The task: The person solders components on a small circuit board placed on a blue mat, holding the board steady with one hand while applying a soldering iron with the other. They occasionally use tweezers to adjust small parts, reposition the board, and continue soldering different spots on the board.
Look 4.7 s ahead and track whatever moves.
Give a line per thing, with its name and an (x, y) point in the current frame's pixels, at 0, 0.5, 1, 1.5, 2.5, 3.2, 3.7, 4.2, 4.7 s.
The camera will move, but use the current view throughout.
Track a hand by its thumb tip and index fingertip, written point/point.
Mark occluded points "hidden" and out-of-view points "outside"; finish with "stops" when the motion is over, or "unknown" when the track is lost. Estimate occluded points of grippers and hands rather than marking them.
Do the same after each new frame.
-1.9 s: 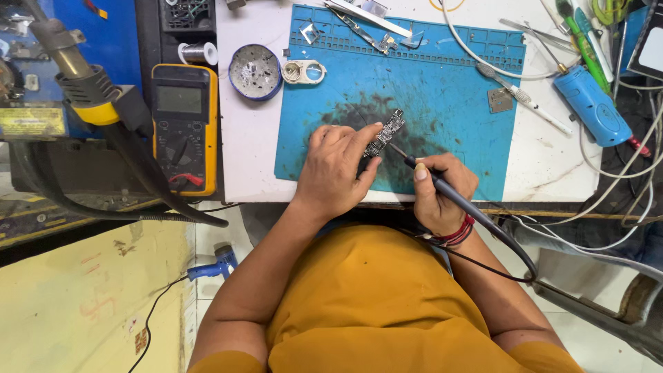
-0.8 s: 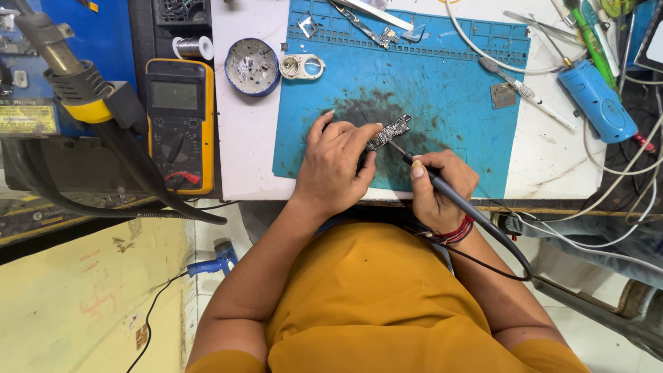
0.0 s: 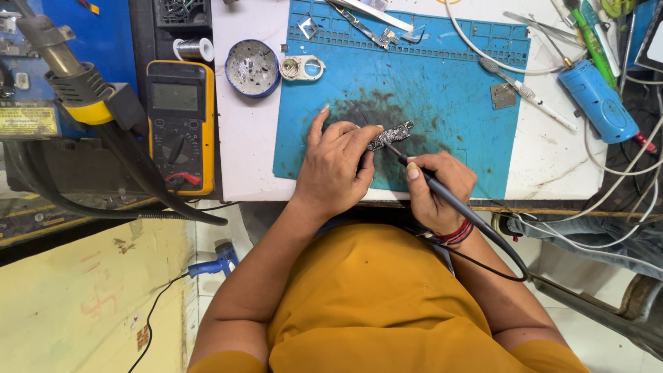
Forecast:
small black circuit board: (388, 136) (389, 138) (389, 140) (387, 148) stops
grey soldering iron: (449, 196) (449, 195) (452, 195) (455, 181) (449, 200) stops
right hand: (412, 164)/(415, 164) (413, 163)/(416, 162) (414, 164)/(417, 165) (424, 158)/(433, 150) (409, 168)/(412, 170) stops

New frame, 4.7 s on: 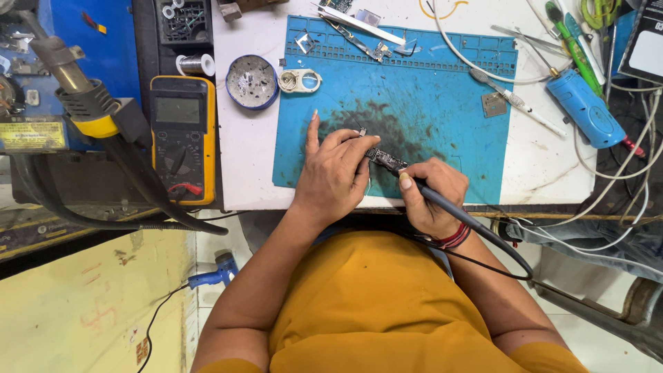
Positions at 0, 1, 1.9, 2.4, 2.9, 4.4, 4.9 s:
grey soldering iron: (442, 202) (443, 204) (443, 203) (441, 201) (438, 195) (457, 203) (457, 204)
left hand: (364, 162)/(375, 140) (365, 164)/(374, 140) (366, 162)/(376, 139) (367, 161)/(376, 140) (366, 162)/(375, 139) (386, 190)/(383, 128) (386, 190)/(383, 130)
right hand: (405, 173)/(409, 175) (406, 172)/(411, 176) (408, 172)/(410, 175) (407, 170)/(411, 170) (409, 161)/(413, 162) (414, 173)/(416, 175) (414, 174)/(417, 177)

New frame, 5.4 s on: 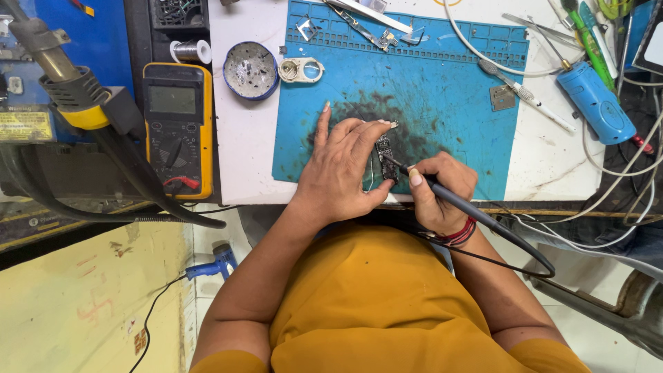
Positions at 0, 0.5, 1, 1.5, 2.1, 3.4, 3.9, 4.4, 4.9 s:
grey soldering iron: (458, 201) (457, 201) (456, 201) (457, 187) (453, 202) (446, 202) (450, 200) (439, 208) (443, 206)
right hand: (414, 171)/(417, 174) (413, 169)/(418, 173) (413, 170)/(417, 173) (427, 159)/(438, 150) (413, 171)/(417, 173) (405, 168)/(414, 171) (410, 166)/(416, 172) (402, 171)/(411, 174) (405, 170)/(412, 173)

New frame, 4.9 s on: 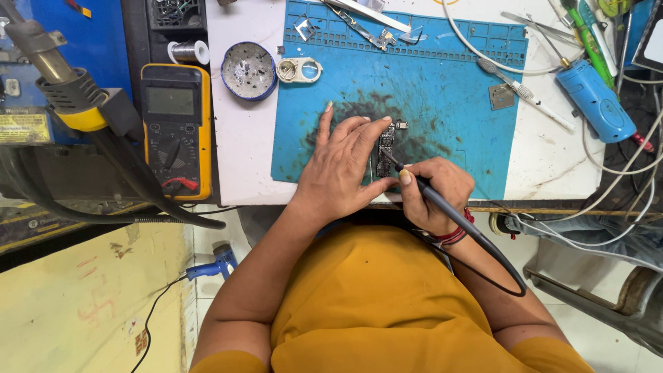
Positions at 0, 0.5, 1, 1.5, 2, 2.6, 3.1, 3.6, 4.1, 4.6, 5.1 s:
grey soldering iron: (442, 205) (445, 203) (445, 203) (458, 202) (446, 201) (451, 200) (455, 202) (447, 199) stops

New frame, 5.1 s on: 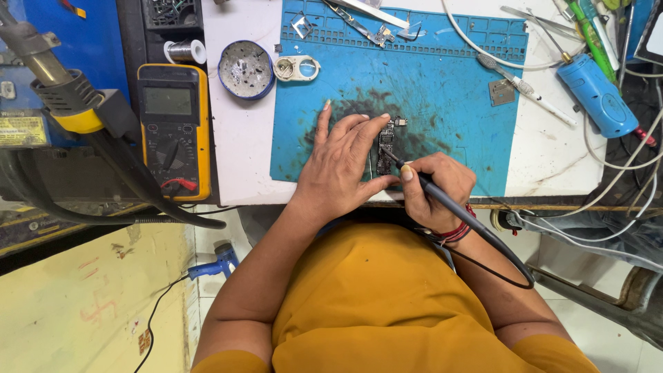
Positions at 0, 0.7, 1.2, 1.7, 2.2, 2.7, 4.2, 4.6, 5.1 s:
grey soldering iron: (444, 200) (458, 189) (452, 201) stops
right hand: (406, 164)/(413, 172) (423, 163)/(434, 154) (407, 170)/(413, 169) stops

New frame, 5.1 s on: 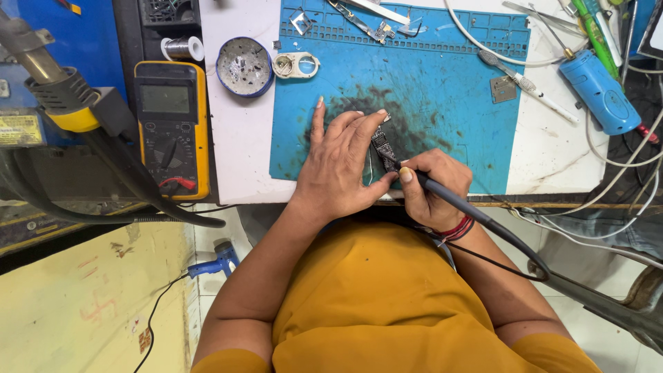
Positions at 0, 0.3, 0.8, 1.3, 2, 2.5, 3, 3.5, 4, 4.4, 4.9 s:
grey soldering iron: (451, 197) (450, 197) (449, 198) (450, 197) (455, 196) (454, 196) (455, 195) (465, 194) (465, 192) (458, 189) (456, 188)
right hand: (404, 165)/(410, 167) (404, 164)/(411, 166) (404, 165)/(411, 168) (404, 164)/(411, 166) (407, 162)/(411, 166) (405, 162)/(410, 166) (405, 162)/(410, 165) (418, 161)/(421, 164) (418, 160)/(422, 162) (407, 160)/(414, 163) (405, 158)/(412, 161)

